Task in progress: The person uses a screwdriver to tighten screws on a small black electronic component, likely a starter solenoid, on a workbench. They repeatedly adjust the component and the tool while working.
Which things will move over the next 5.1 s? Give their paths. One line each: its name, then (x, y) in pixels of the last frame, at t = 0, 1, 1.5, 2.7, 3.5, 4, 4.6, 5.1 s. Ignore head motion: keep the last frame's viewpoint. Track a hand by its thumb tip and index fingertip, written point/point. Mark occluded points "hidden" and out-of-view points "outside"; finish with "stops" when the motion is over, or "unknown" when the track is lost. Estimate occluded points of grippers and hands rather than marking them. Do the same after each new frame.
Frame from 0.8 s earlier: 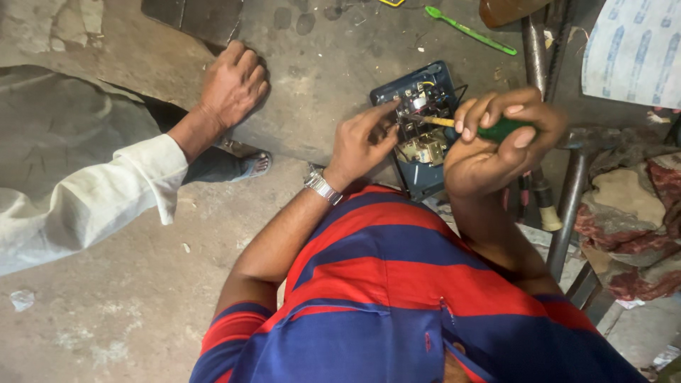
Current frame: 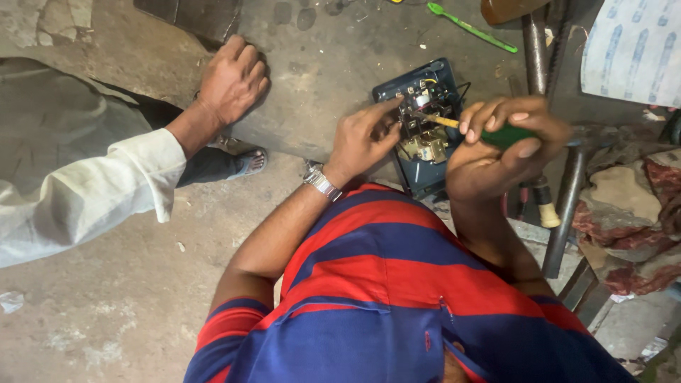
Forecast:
green-handled screwdriver: (490, 131) (490, 133) (477, 131) (460, 116) (442, 113) (459, 105) (438, 96) hidden
left hand: (396, 127)/(399, 97) (393, 127)/(397, 97) (394, 127)/(398, 97) (393, 124)/(395, 100) (395, 122)/(391, 106) (396, 115)/(394, 107) (397, 114)/(394, 104) (391, 121)/(391, 111)
right hand: (534, 149)/(519, 120) (539, 149)/(525, 121) (511, 152)/(499, 119) (470, 124)/(484, 110) (479, 119)/(473, 105) (501, 108)/(483, 92) (488, 89)/(482, 120) (457, 123)/(441, 129)

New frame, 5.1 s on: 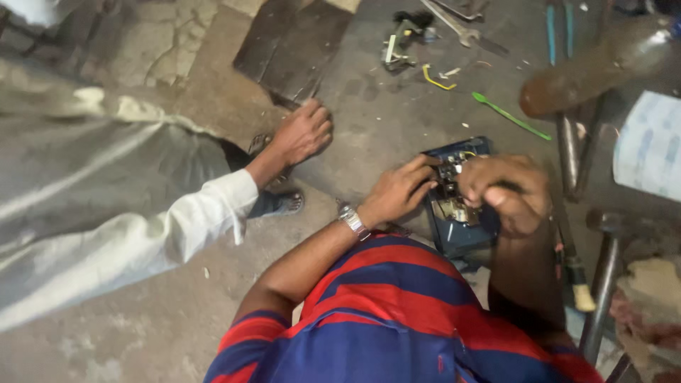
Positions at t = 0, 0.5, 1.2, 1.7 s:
green-handled screwdriver: hidden hidden (581, 280) (525, 237)
black electrical starter on blue metal base: (460, 195) (454, 192) (464, 199) (478, 204)
left hand: (434, 186)/(433, 178) (432, 187)/(432, 181) (431, 189)/(427, 182) (462, 189)/(471, 178)
right hand: (495, 195)/(480, 198) (492, 183)/(476, 204) outside/(625, 310) (501, 226)/(518, 212)

